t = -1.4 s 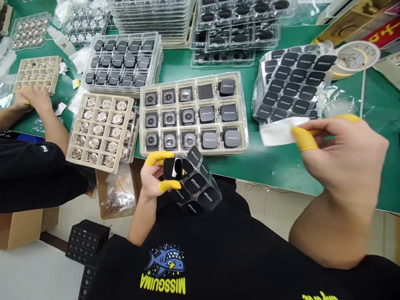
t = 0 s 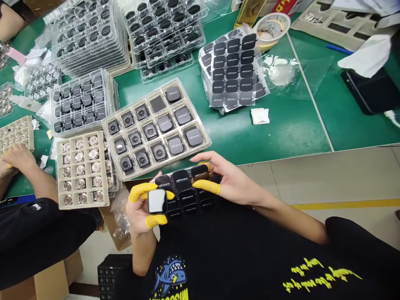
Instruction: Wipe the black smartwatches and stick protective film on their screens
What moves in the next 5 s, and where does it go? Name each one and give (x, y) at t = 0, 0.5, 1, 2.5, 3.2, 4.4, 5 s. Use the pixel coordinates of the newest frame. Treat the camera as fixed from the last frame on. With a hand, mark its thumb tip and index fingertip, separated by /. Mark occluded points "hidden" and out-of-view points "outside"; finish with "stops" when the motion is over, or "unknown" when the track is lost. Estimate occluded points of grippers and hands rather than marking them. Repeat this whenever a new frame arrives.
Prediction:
black smartwatch: (157, 201) (161, 197) (159, 196) (171, 183) stops
left hand: (165, 220)/(154, 187) (173, 212)/(157, 187) (171, 209)/(153, 186) (184, 207)/(163, 174) stops
right hand: (193, 184)/(189, 164) (187, 181)/(200, 180) (185, 182)/(204, 182) (169, 182)/(174, 184) (160, 183)/(165, 187) (156, 184)/(165, 187) (157, 185)/(165, 187)

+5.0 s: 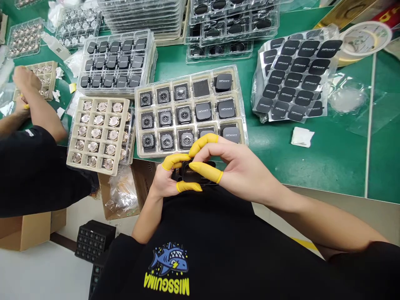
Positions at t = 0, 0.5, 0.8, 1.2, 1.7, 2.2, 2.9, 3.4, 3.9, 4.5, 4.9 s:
black smartwatch: (189, 172) (189, 170) (193, 171) (189, 149) (200, 90) stops
black smartwatch: (186, 138) (186, 138) (186, 138) (186, 138) (186, 138) (184, 137) (179, 161) (184, 168) (189, 172) (200, 165) (192, 163)
clear sheet of black screen films: (205, 179) (205, 174) (208, 189) (202, 177) (189, 180) (183, 178) hidden hidden hidden (220, 188) (214, 184)
left hand: (201, 197)/(188, 158) (195, 198)/(185, 158) (197, 199)/(189, 159) (190, 179)/(173, 140) (173, 172)/(164, 146) (167, 175)/(162, 152) (183, 170)/(182, 157) (202, 188)/(193, 159) (199, 186)/(191, 161) (206, 177)/(198, 155) (197, 174)/(188, 152)
right hand: (188, 168)/(196, 172) (187, 175)/(188, 157) (180, 174)/(192, 169) (184, 137)/(193, 144) (197, 76)/(200, 73) (184, 143)/(185, 141) (171, 160)/(170, 156) (187, 166)/(185, 163) (192, 165)/(191, 170) (357, 95)/(369, 92) (358, 75)/(374, 71)

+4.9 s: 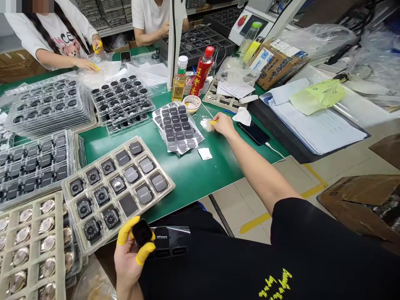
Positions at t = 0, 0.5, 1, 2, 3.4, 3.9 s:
black smartwatch: (142, 232) (134, 230) (138, 239) (126, 252) (125, 254) (129, 258)
small white wipe: (205, 153) (204, 156) (151, 234) (129, 254) (133, 227) (119, 258)
clear sheet of black screen films: (170, 241) (167, 241) (165, 250) (160, 265) (160, 262) (162, 277)
left hand: (151, 242)/(137, 220) (147, 246)/(135, 216) (154, 264)/(147, 217) (148, 274)/(141, 223) (143, 273)/(140, 228) (153, 276)/(147, 226)
right hand: (206, 119)/(211, 116) (204, 157)/(206, 157) (157, 230)/(155, 241) (136, 252)/(141, 255) (145, 222)/(140, 231) (129, 251)/(131, 251)

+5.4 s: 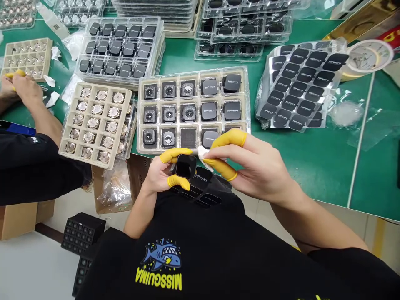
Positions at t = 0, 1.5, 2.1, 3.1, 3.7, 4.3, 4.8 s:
small white wipe: (203, 154) (306, 149) stops
clear sheet of black screen films: (205, 188) (214, 178) (212, 173) (213, 181) (207, 181) stops
left hand: (184, 193)/(188, 153) (190, 192)/(187, 152) (190, 197)/(189, 157) (198, 196)/(195, 155) stops
right hand: (205, 157)/(201, 159) (210, 173)/(210, 160) (208, 168)/(206, 163) (207, 164)/(212, 171) (194, 162)/(197, 169) (187, 165)/(196, 169) (190, 165)/(195, 169)

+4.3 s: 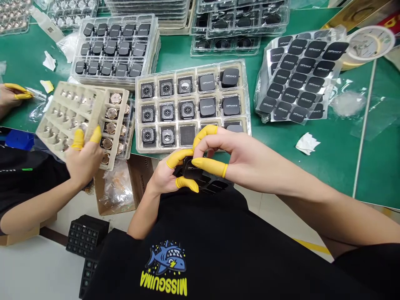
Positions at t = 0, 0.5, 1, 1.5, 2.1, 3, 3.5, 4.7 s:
black smartwatch: (189, 167) (190, 168) (190, 165) (186, 162) (188, 134) stops
black smartwatch: (186, 109) (186, 109) (186, 109) (186, 109) (185, 110) (184, 155) (193, 164) (198, 161)
clear sheet of black screen films: (209, 180) (210, 181) (195, 197) (196, 186) (186, 180) (197, 186) (205, 189) (218, 185)
left hand: (197, 193)/(194, 153) (198, 193)/(194, 154) (194, 195)/(191, 152) (194, 179)/(176, 138) (174, 171)/(162, 144) (181, 168)/(182, 153) (194, 185)/(188, 148) (200, 176)/(188, 149)
right hand: (187, 162)/(196, 166) (190, 163)/(195, 166) (184, 175)/(194, 159) (173, 155)/(190, 158) (185, 114)/(189, 111) (174, 160)/(173, 154) (189, 164)/(192, 158) (360, 81)/(373, 79)

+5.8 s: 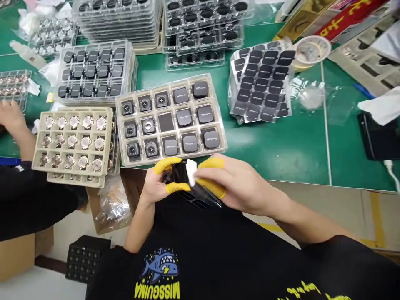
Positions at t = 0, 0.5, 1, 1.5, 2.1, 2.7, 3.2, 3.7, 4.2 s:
black smartwatch: (180, 172) (178, 173) (176, 175) (171, 174) (171, 177) (173, 177) (167, 175) (170, 178) (164, 176)
small white wipe: (191, 172) (182, 157) (175, 166) (180, 168) (165, 173) (171, 162) (185, 166) (169, 161) (165, 178)
clear sheet of black screen films: (201, 196) (198, 197) (198, 201) (196, 199) (196, 205) (194, 198) (188, 199) (190, 204) (184, 207)
left hand: (189, 193)/(180, 162) (183, 193)/(178, 163) (185, 199)/(179, 162) (175, 198)/(170, 161) (176, 195)/(170, 161) (176, 201)/(173, 162) (169, 200)/(164, 163) (174, 202)/(166, 166) (169, 201)/(162, 164)
right hand: (206, 179)/(195, 179) (187, 160)/(183, 163) (179, 170)/(178, 172) (188, 172)/(185, 176) (172, 173)/(170, 175) (176, 167)/(171, 169) (189, 173)/(185, 176) (177, 165)/(174, 170) (171, 184)/(168, 187)

